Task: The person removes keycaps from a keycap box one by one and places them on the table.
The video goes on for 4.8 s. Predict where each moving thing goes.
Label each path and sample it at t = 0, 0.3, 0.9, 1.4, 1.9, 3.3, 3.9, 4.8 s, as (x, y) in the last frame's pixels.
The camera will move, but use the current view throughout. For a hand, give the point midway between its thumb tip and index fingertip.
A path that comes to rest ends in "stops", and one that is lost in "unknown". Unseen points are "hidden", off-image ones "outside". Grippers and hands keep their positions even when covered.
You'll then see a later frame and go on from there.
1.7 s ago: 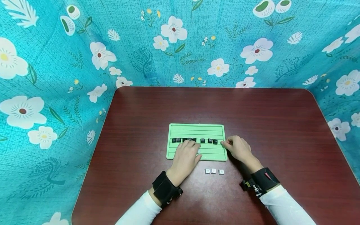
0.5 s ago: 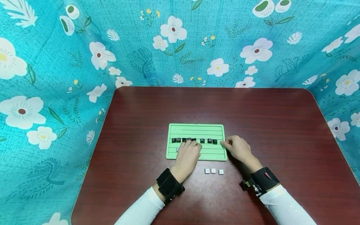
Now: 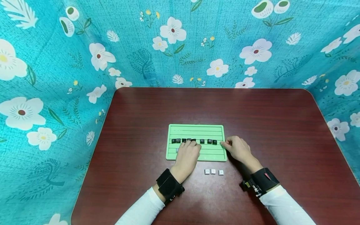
left hand: (195, 150) (194, 150) (194, 151) (194, 151) (195, 153) (197, 160) (198, 165) (198, 170)

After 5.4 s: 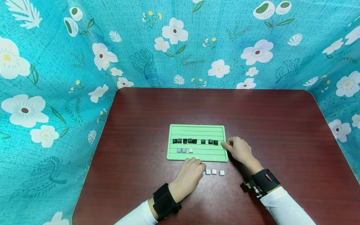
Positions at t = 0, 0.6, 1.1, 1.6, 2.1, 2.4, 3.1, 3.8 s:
left hand: (198, 171) (200, 172) (199, 167) (198, 164) (197, 160) (197, 157) (194, 151) (190, 149)

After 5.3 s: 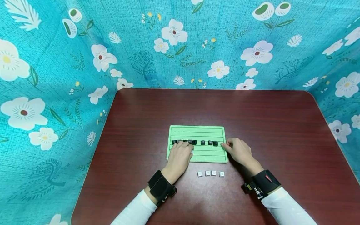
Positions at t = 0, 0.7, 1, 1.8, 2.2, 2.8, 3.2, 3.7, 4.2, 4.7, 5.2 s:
white keycap: hidden hidden hidden hidden hidden hidden (192, 163) (192, 168) (193, 171) stops
left hand: (189, 151) (189, 150) (189, 151) (188, 153) (188, 155) (187, 159) (189, 163) (189, 168) (190, 172) stops

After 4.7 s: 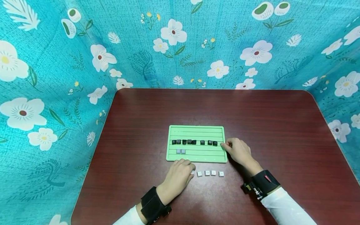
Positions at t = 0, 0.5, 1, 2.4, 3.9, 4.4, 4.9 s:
left hand: (190, 172) (190, 172) (190, 172) (189, 164) (182, 151) (181, 147) (180, 147)

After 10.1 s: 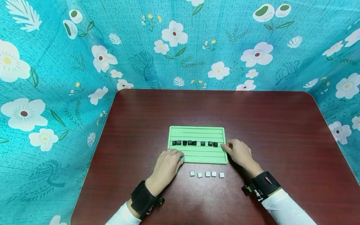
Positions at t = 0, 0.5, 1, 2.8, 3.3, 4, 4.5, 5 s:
gray keycap: (182, 159) (183, 163) (184, 167) (185, 173) stops
left hand: (179, 159) (180, 164) (181, 167) (182, 173) (182, 168) (179, 157) (176, 149) (177, 151)

